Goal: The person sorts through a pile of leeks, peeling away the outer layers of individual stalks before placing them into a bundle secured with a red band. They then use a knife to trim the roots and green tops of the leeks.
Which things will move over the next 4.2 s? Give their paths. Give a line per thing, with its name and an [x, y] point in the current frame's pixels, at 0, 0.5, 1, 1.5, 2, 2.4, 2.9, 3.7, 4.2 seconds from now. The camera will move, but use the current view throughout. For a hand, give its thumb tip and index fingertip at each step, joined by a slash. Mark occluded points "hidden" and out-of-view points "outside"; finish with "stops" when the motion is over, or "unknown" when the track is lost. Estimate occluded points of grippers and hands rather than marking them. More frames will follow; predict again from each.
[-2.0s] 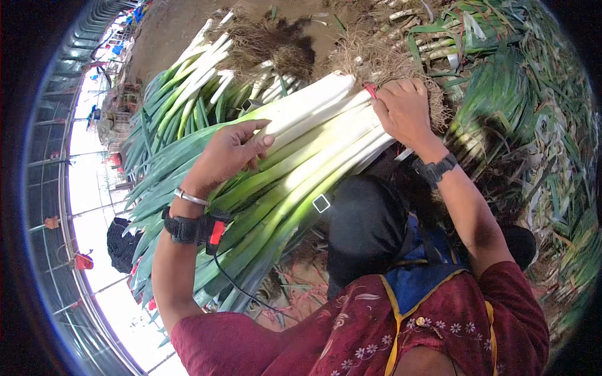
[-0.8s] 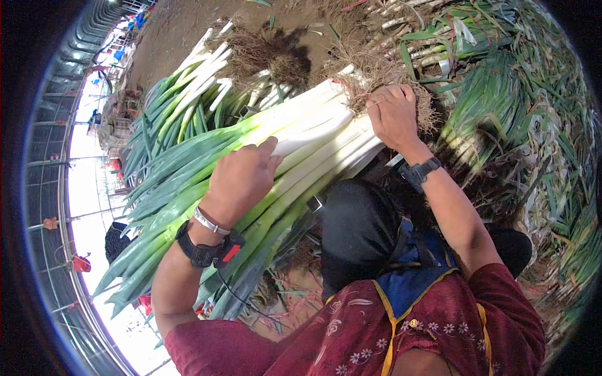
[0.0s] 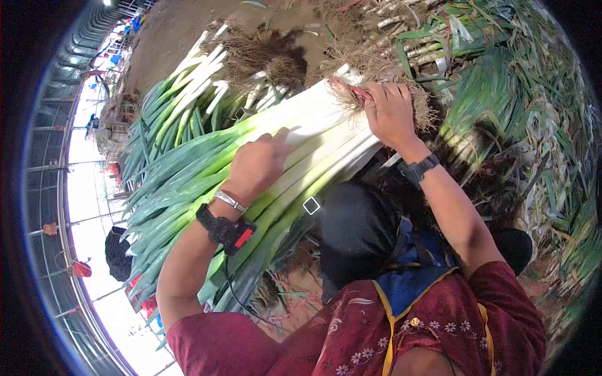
single peeled leek: [249, 163] [253, 165] [261, 157] [240, 171] [242, 165] [235, 165] [234, 172] [244, 177] [244, 168]
left hand: [287, 148]/[286, 132] [301, 149]/[303, 130] [326, 135]/[313, 114] [245, 197]/[235, 154] [233, 187]/[236, 155] [246, 207]/[249, 185] [250, 209]/[234, 186] [244, 199]/[237, 178] [255, 194]/[246, 175]
right hand: [370, 101]/[370, 86] [371, 99]/[371, 83] [373, 99]/[371, 86] [341, 125]/[330, 107] [296, 149]/[283, 132] [278, 151]/[270, 137] [278, 160]/[272, 145] [278, 161]/[275, 152] [278, 172]/[267, 160]

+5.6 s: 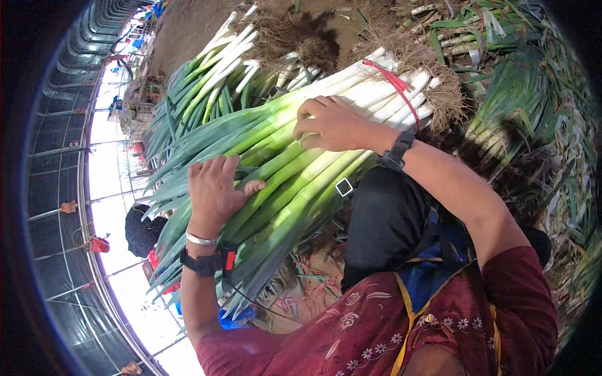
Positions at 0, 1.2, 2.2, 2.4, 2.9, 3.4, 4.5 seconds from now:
left hand: [262, 183]/[235, 162] [412, 78]/[420, 64] [407, 80]/[417, 59] [408, 80]/[414, 55] [409, 83]/[410, 60] [414, 76]/[405, 57] [389, 88]/[386, 67]
right hand: [308, 146]/[302, 139] [420, 95]/[420, 86] [418, 85]/[421, 81] [417, 84]/[420, 77] [423, 77]/[422, 67] [424, 79]/[424, 75] [414, 78]/[420, 80]

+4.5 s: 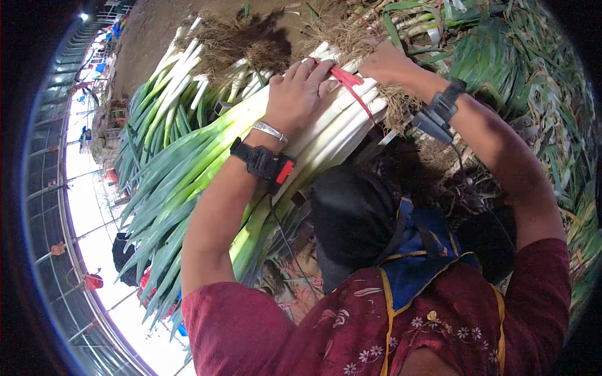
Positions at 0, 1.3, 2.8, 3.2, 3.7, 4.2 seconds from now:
left hand: [333, 86]/[328, 63] [326, 97]/[328, 69] [294, 140]/[286, 141] [294, 137]/[290, 137] [298, 137]/[296, 135] [355, 66]/[348, 66]
right hand: [361, 69]/[371, 70] [373, 73]/[375, 72] [361, 66]/[369, 64] stops

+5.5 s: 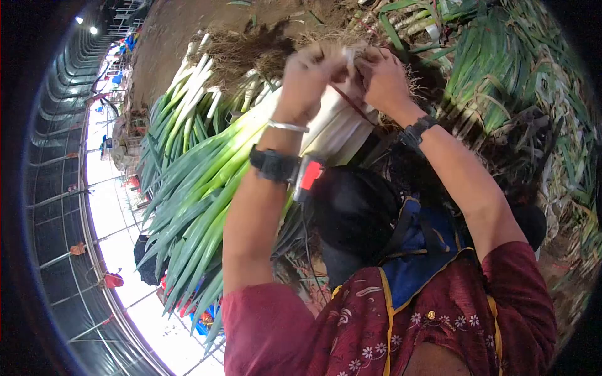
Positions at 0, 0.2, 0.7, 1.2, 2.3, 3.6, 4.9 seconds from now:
left hand: [344, 58]/[348, 55] outside [258, 176]/[256, 163] [240, 206]/[238, 189] [228, 216]/[225, 204] [269, 232]/[255, 221] [246, 202]/[234, 175]
right hand: [360, 72]/[359, 65] [363, 78]/[360, 65] [347, 69]/[349, 62] [282, 161]/[275, 154] [260, 178]/[248, 175] [248, 205]/[236, 200] [265, 159]/[257, 153]

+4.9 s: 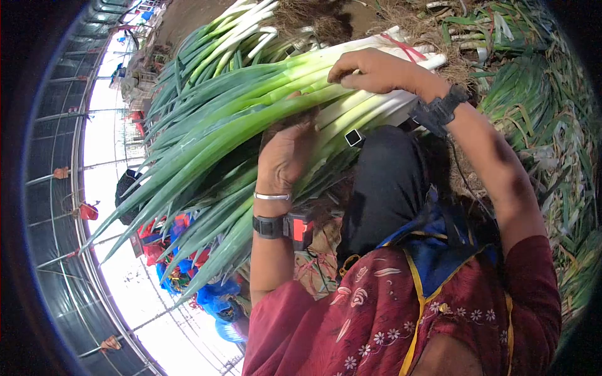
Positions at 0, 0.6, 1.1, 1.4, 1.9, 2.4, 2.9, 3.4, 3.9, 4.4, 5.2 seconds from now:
long green leek leaf: hidden [246, 172] [247, 170] [253, 169] [267, 143] [317, 130] [490, 103] [501, 119] stops
left hand: [307, 120]/[297, 93] [325, 109]/[315, 98] [331, 116]/[324, 113] [347, 116]/[341, 116] [368, 93]/[358, 84] [306, 115]/[300, 103] [308, 119]/[304, 104] [310, 119]/[309, 96] [311, 121]/[309, 99] [318, 95]/[313, 73] [359, 88]/[342, 62]
right hand: [343, 85]/[332, 79] [345, 100]/[326, 83] [353, 101]/[331, 80] [360, 103]/[330, 80] [356, 102]/[338, 82] [404, 91]/[388, 77] [576, 129]/[580, 120] [485, 53]/[487, 41] [395, 49]/[395, 29] [397, 47]/[398, 31] [411, 44]/[405, 36]

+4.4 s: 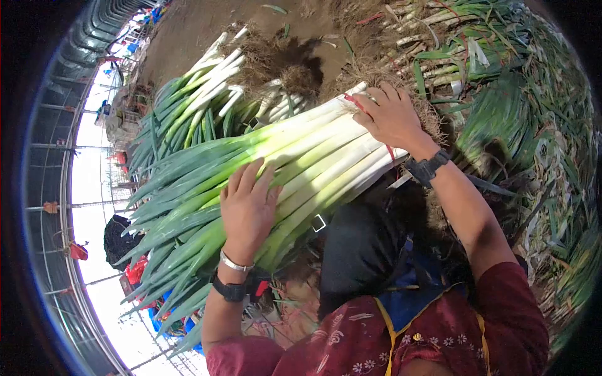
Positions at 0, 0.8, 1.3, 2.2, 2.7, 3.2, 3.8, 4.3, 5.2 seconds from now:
long green leek leaf: [473, 180] [473, 180] [473, 180] [473, 180] [473, 180] [473, 180] [473, 180] [475, 181] [459, 180]
left hand: [277, 191]/[270, 169] [318, 176]/[301, 147] [318, 175]/[299, 147] [317, 177]/[302, 146] [321, 176]/[307, 145] [322, 180]/[309, 153] [247, 188]/[241, 170] [244, 183]/[244, 171] [262, 182]/[257, 168]
right hand: [360, 117]/[361, 96] [376, 107]/[370, 97] [376, 107]/[372, 102] [396, 80]/[388, 65] [385, 99]/[384, 91] [455, 92]/[455, 84] [403, 107]/[397, 91] [465, 175]/[462, 176] [508, 236]/[509, 232]

